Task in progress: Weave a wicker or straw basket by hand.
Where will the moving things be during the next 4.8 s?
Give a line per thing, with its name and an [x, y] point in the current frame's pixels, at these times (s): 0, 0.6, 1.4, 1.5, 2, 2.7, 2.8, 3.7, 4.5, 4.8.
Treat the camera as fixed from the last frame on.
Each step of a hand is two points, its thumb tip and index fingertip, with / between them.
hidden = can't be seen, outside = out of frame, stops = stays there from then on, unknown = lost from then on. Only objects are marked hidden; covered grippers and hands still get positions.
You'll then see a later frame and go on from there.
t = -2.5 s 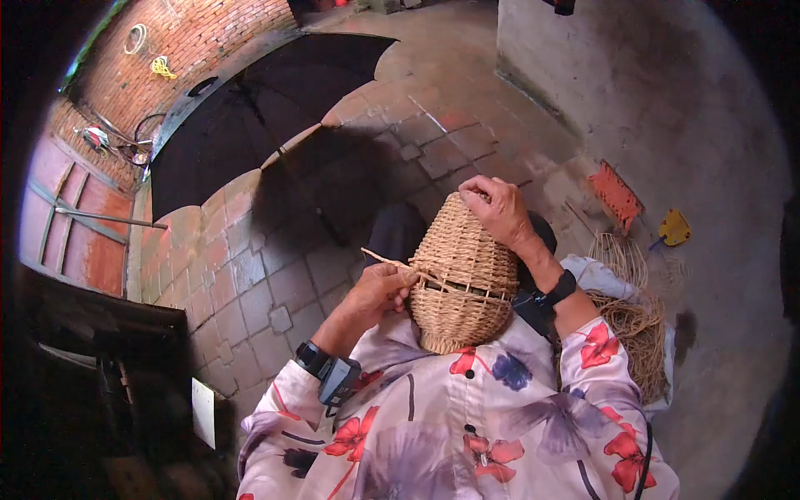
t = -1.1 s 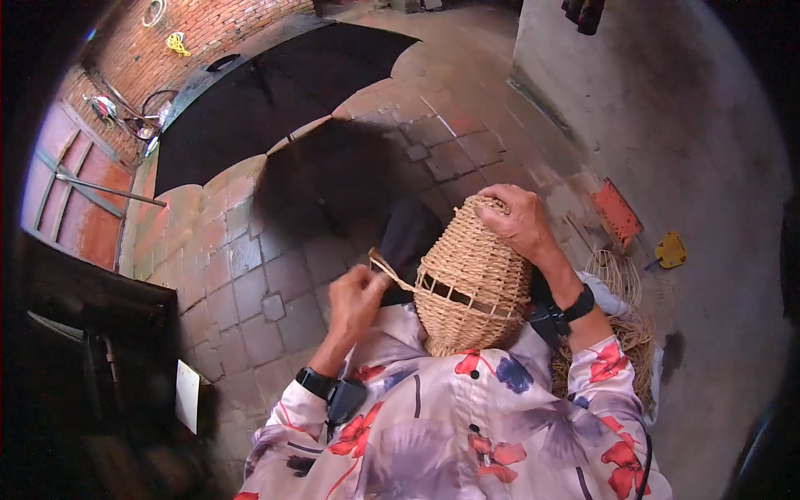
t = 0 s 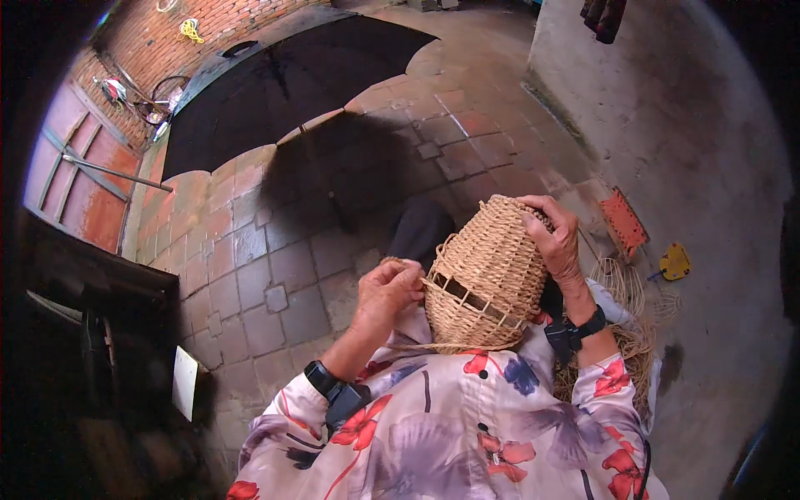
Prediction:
woven straw basket: [485, 278] [492, 274] [505, 274] [502, 273] [498, 282] [495, 277] [497, 278] [500, 272] [489, 285] [489, 283]
straw weaving strand: [406, 266] [426, 282] [422, 263] [431, 264] [425, 288] [433, 271] [440, 271] [439, 266] [425, 260] [420, 254]
left hand: [412, 266]/[416, 268] [435, 280]/[424, 282] [441, 278]/[445, 288] [453, 284]/[455, 292] [436, 290]/[434, 299] [438, 278]/[437, 282] [444, 277]/[440, 280] [442, 268]/[442, 279] [428, 261]/[426, 270] [428, 259]/[424, 267]
right hand: [527, 218]/[525, 205] [528, 213]/[524, 198] [525, 216]/[526, 201] [525, 204]/[527, 199] [516, 207]/[522, 204] [524, 209]/[523, 205] [527, 210]/[526, 206] [534, 209]/[533, 206] [522, 310]/[531, 294] [518, 311]/[523, 306]

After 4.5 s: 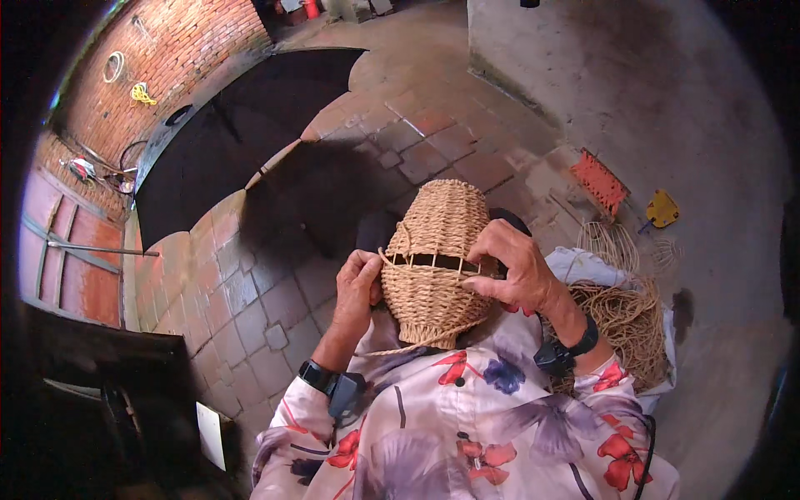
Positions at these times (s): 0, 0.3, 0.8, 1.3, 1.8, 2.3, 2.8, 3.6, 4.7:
woven straw basket: [436, 262] [436, 260] [353, 222] [441, 254] [452, 263] [445, 268] [448, 265] [452, 254] [445, 258]
straw weaving strand: [384, 259] [377, 254] [489, 227] [475, 345] [475, 345] [392, 329] [310, 319] [417, 300] [404, 282]
left hand: [375, 256]/[375, 265] [374, 254]/[373, 263] [294, 270]/[306, 248] [368, 267]/[384, 261] [395, 267]/[396, 250] [372, 312]/[397, 308] [265, 279]/[276, 274] [419, 283]/[413, 288] [394, 270]/[395, 273]
right hand: [473, 278]/[476, 258] [471, 280]/[471, 272] [542, 198]/[546, 189] [528, 143]/[474, 138] [459, 184]/[470, 188] [438, 196]/[442, 186] [453, 196]/[458, 189] [456, 192]/[464, 186] [465, 195]/[467, 186]

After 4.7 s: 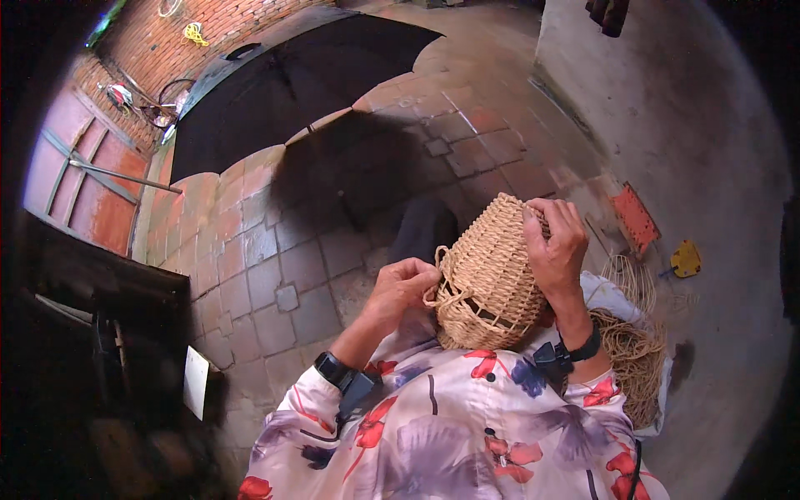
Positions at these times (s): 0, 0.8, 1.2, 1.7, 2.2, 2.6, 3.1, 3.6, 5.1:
straw weaving strand: [435, 281] [477, 295] [372, 287] [408, 279] [355, 244] [330, 289] [420, 246] [429, 295] [436, 262]
left hand: [433, 271]/[433, 274] [454, 286]/[451, 289] [331, 276]/[328, 277] [397, 282]/[408, 286] [290, 218]/[300, 213] [291, 240]/[308, 238] [435, 265]/[432, 269] [438, 271]/[438, 273] [435, 269]/[430, 271]
right hand: [529, 214]/[532, 206] [505, 201]/[513, 199] [504, 203]/[510, 199] [486, 200]/[496, 198] [498, 203]/[505, 198] [500, 202]/[505, 196] [506, 200]/[511, 194] stops

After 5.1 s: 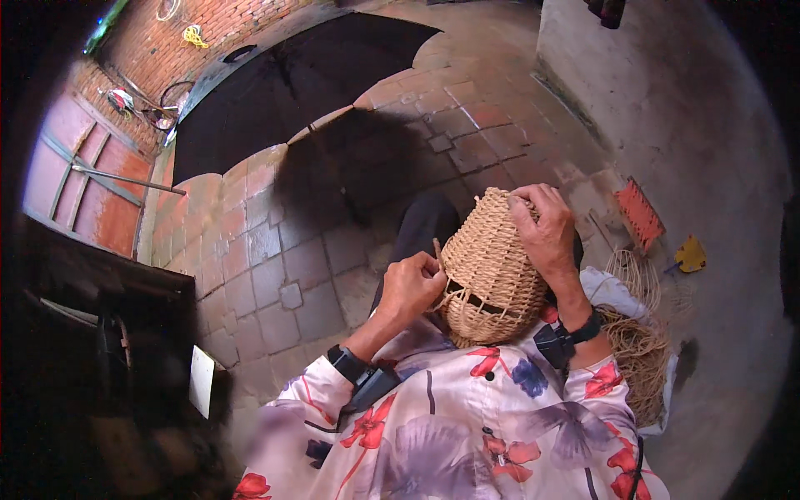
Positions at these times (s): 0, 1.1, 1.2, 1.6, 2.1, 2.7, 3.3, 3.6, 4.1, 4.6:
straw weaving strand: [440, 262] [396, 273] [382, 268] [377, 266] [449, 256] [447, 260] [446, 260] [454, 271] [395, 265] [403, 257]
left hand: [439, 272]/[433, 273] [367, 257]/[373, 263] [343, 250]/[350, 257] [356, 247]/[357, 256] [434, 265]/[441, 267] [436, 271]/[439, 272] [441, 272]/[437, 272] [446, 274]/[444, 279] [374, 243]/[380, 248] [392, 242]/[403, 234]
right hand: [514, 200]/[520, 196] [490, 193]/[495, 184] [490, 193]/[494, 185] [515, 199]/[514, 183] [516, 205]/[517, 186] [514, 205]/[516, 189] [514, 200]/[517, 186] [490, 187]/[496, 185] [492, 188]/[494, 187] [501, 194]/[499, 189]

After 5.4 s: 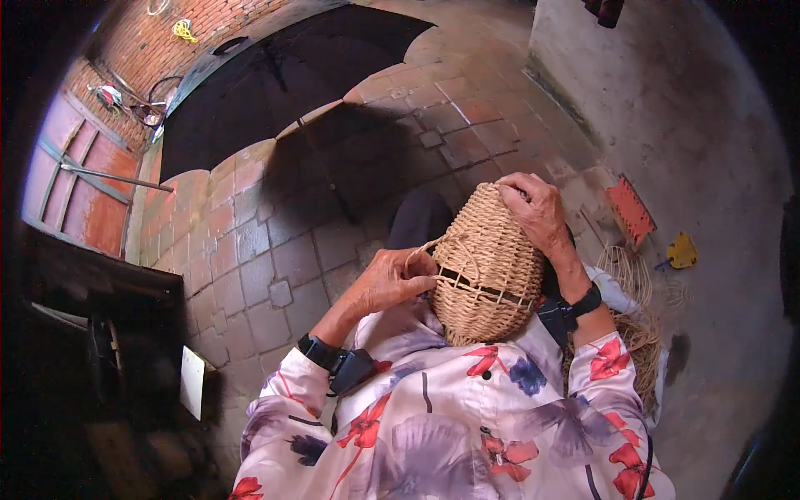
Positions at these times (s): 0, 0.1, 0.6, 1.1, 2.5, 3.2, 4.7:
woven straw basket: [486, 265] [487, 265] [485, 265] [474, 266] [450, 257] stops
straw weaving strand: [422, 249] [423, 248] [422, 256] [409, 246] [403, 215] [405, 223] hidden
long straw cord: hidden hidden hidden hidden [686, 315] [501, 276] [322, 306]
left hand: [432, 281]/[431, 276] [433, 281]/[431, 277] [424, 274]/[420, 272] [411, 272]/[416, 272] [394, 246]/[387, 248] [354, 240]/[358, 244] [299, 310]/[312, 313]
right hand: [507, 193]/[504, 188] [507, 192]/[504, 186] [505, 194]/[501, 188] [529, 199]/[528, 187] [674, 325]/[670, 311] [592, 305]/[589, 292] [539, 267]/[537, 266]

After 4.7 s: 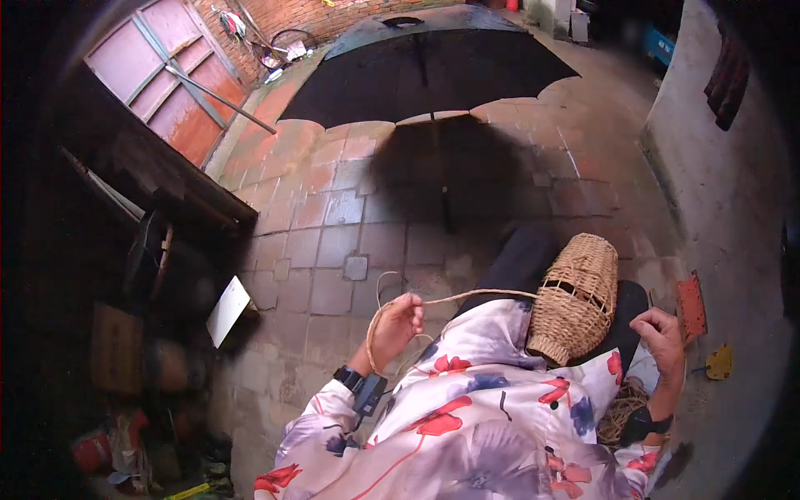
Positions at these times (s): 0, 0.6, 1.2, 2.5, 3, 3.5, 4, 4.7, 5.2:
long straw cord: [431, 301] [510, 314] [464, 306] [434, 310] [442, 302] [454, 291] [474, 290] [459, 301] [448, 305]
left hand: [406, 296]/[418, 305] [485, 307]/[498, 323] [427, 298]/[442, 307] [493, 316]/[496, 309] [528, 268]/[530, 272] [555, 274]/[551, 270] [562, 264]/[561, 260] [555, 272]/[556, 270] [549, 274]/[551, 273]
right hand: [636, 328]/[633, 327] [594, 339]/[591, 327] [638, 310]/[638, 310] [573, 235]/[583, 227] [596, 248]/[602, 238] [643, 280]/[648, 266] [656, 290]/[645, 273] [630, 286]/[634, 274] [692, 316]/[684, 315]

